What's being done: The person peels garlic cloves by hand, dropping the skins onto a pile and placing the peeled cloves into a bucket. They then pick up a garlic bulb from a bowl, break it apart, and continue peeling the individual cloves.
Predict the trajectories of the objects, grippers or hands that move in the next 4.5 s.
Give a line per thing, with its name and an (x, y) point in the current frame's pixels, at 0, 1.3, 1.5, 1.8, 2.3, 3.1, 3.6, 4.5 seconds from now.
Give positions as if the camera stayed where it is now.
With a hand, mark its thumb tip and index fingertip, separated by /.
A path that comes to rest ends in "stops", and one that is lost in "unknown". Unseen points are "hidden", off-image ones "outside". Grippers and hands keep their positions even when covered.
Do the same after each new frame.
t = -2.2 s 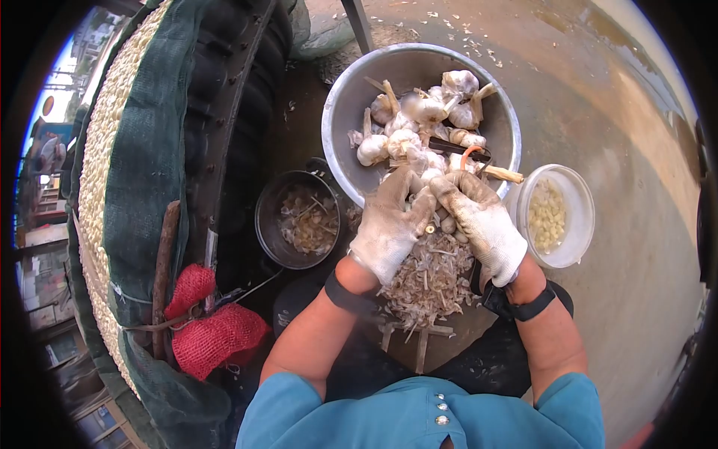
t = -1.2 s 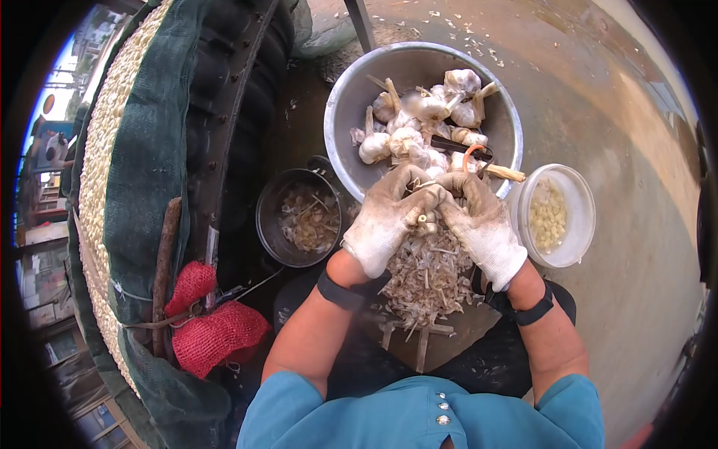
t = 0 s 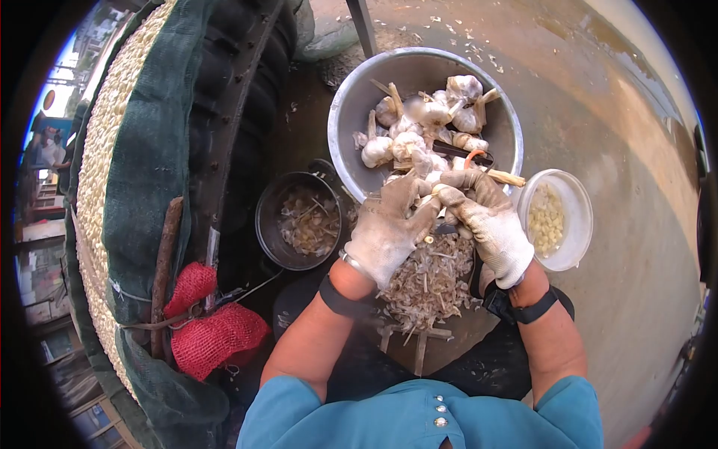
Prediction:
garlic clove: (438, 192) (447, 192) (445, 193) (444, 199) (448, 197) (453, 211) (454, 215) hidden
left hand: (429, 204)/(429, 194) (439, 206)/(443, 205) (439, 208)/(442, 207) (432, 209)/(438, 210) (433, 202)/(437, 200) (447, 216)/(447, 215) (427, 206)/(432, 208) (414, 202)/(430, 196)
right hand: (449, 193)/(444, 185) (463, 188)/(453, 181) (457, 191)/(449, 185) (454, 198)/(448, 193) (450, 203)/(445, 188) (448, 221)/(447, 196) (449, 228)/(448, 203) (552, 214)/(548, 212)

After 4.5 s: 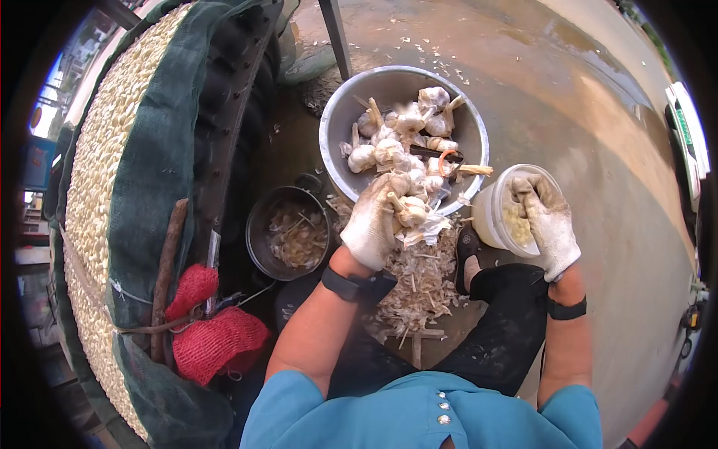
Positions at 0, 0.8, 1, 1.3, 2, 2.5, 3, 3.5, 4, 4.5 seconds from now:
partly broken garlic bulb with stem: (411, 211) (402, 214) (401, 216) (407, 218) (411, 211) (416, 213) (418, 215) (428, 221) (426, 219) (425, 213)
garlic clove: hidden hidden hidden hidden (436, 214) (443, 207) (436, 198) (442, 194) stops
left hand: (400, 185)/(413, 181) (402, 190)/(415, 181) (408, 195)/(416, 188) (391, 188)/(402, 182) (394, 177)/(408, 169) (403, 183)/(411, 180) (409, 184)/(418, 180) (439, 193)/(445, 190) (434, 193)/(439, 193) (430, 189)/(435, 187)
right hand: (517, 186)/(514, 187) (403, 212)/(417, 202) (408, 209)/(416, 202) (415, 202)/(417, 191) (447, 192)/(425, 192) (459, 192)/(440, 198) (456, 187)/(435, 199) (455, 182)/(439, 203) (445, 192)/(435, 194) (449, 191)/(436, 196)

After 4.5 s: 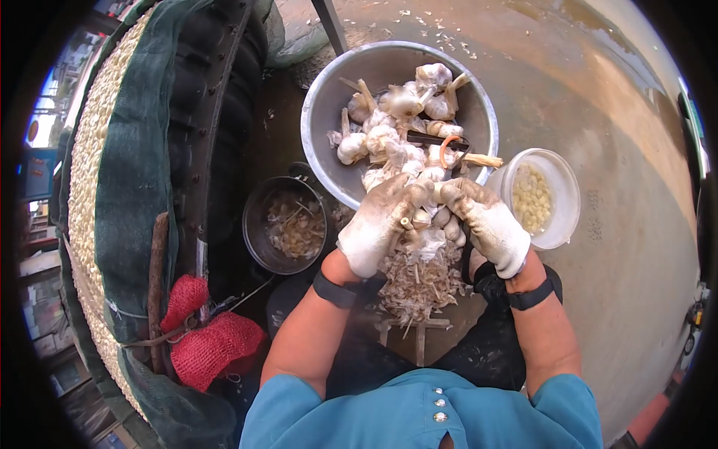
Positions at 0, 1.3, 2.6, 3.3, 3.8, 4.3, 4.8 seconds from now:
partly broken garlic bulb with stem: (418, 221) (418, 220) (403, 227) (399, 213) (415, 224) (418, 217) (416, 218)
garlic clove: (438, 191) (490, 165) hidden hidden hidden hidden hidden
garlic clove: hidden hidden hidden (417, 198) (437, 184) (429, 170) (423, 175)
left hand: (423, 194)/(431, 189) (412, 186)/(431, 176) (387, 180)/(401, 183) (376, 164)/(398, 163) (429, 185)/(435, 174) (431, 183)/(435, 161) (429, 185)/(420, 158)
right hand: (448, 193)/(434, 196) (513, 161)/(493, 166) (419, 195)/(410, 193) (424, 188)/(419, 186) (455, 170)/(432, 178) (454, 166)/(438, 160) (443, 172)/(427, 174)

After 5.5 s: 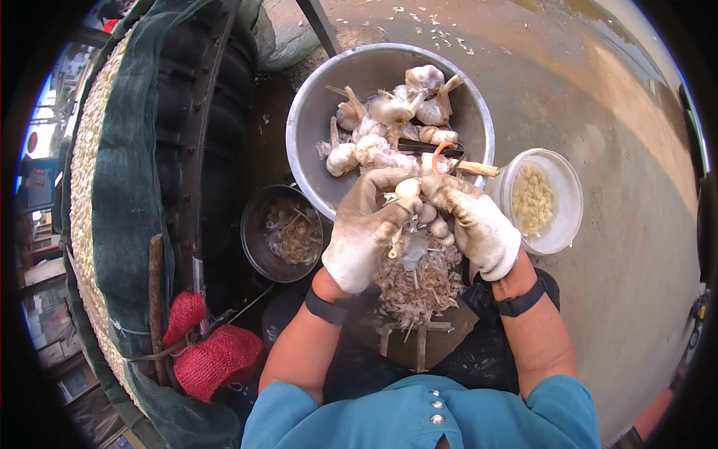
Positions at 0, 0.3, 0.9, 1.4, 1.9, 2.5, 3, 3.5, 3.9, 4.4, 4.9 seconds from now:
partly broken garlic bulb with stem: (401, 238) (400, 241) (397, 242) (400, 245) (394, 232) (397, 234) (388, 231) (391, 234) (384, 233) (387, 235) (396, 239)
garlic clove: (407, 189) (405, 194) (406, 192) (407, 191) (411, 186) (407, 198) (406, 197) (411, 199) (409, 198) (413, 194) (413, 204)
left hand: (405, 208)/(409, 183) (410, 208)/(403, 180) (408, 213)/(413, 183) (406, 206)/(399, 180) (401, 195)/(402, 185) (397, 199)/(400, 193) (384, 193)/(388, 189) (398, 197)/(396, 199) (381, 191)/(387, 190) (392, 197)/(395, 197) (405, 200)/(401, 207)
right hand: (438, 187)/(421, 192) (430, 193)/(415, 191) (434, 189)/(416, 187) (418, 192)/(410, 183) (413, 200)/(414, 177) (410, 211)/(410, 186) (411, 204)/(410, 182) (414, 207)/(413, 181) (412, 203)/(410, 183) (407, 210)/(410, 179) (414, 215)/(407, 188)

